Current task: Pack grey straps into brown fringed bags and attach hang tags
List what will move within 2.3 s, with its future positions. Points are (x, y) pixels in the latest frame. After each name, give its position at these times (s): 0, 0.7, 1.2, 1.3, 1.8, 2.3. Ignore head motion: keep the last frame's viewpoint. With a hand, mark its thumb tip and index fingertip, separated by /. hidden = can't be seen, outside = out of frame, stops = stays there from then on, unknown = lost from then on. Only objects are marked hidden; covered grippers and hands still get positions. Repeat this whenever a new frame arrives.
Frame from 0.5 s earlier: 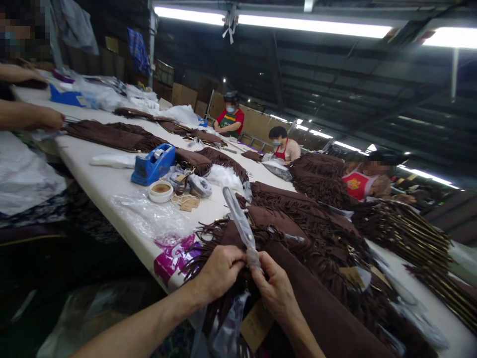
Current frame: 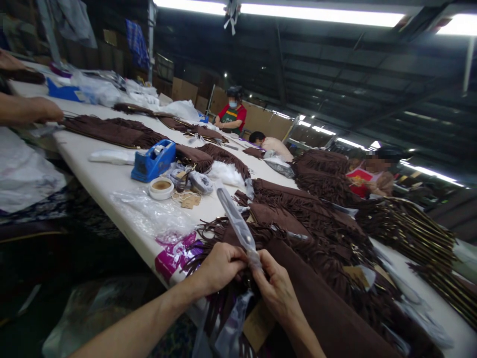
grey strap in clear plastic wrap: (238, 225) (250, 225) (264, 225) (257, 226) (244, 228) (241, 224)
brown cardboard hang tag: (259, 324) (259, 324) (259, 324) (259, 324) (259, 324) (261, 313)
left hand: (244, 269)/(257, 270) (254, 254)/(257, 261) (256, 254)/(253, 257) (252, 257)/(252, 253) (246, 266)/(247, 260) (257, 267)/(263, 271)
right hand: (252, 263)/(249, 268) (251, 261)/(253, 264) (251, 261)/(249, 266) (252, 259)/(252, 269) (251, 258)/(254, 267) (265, 260)/(267, 265)

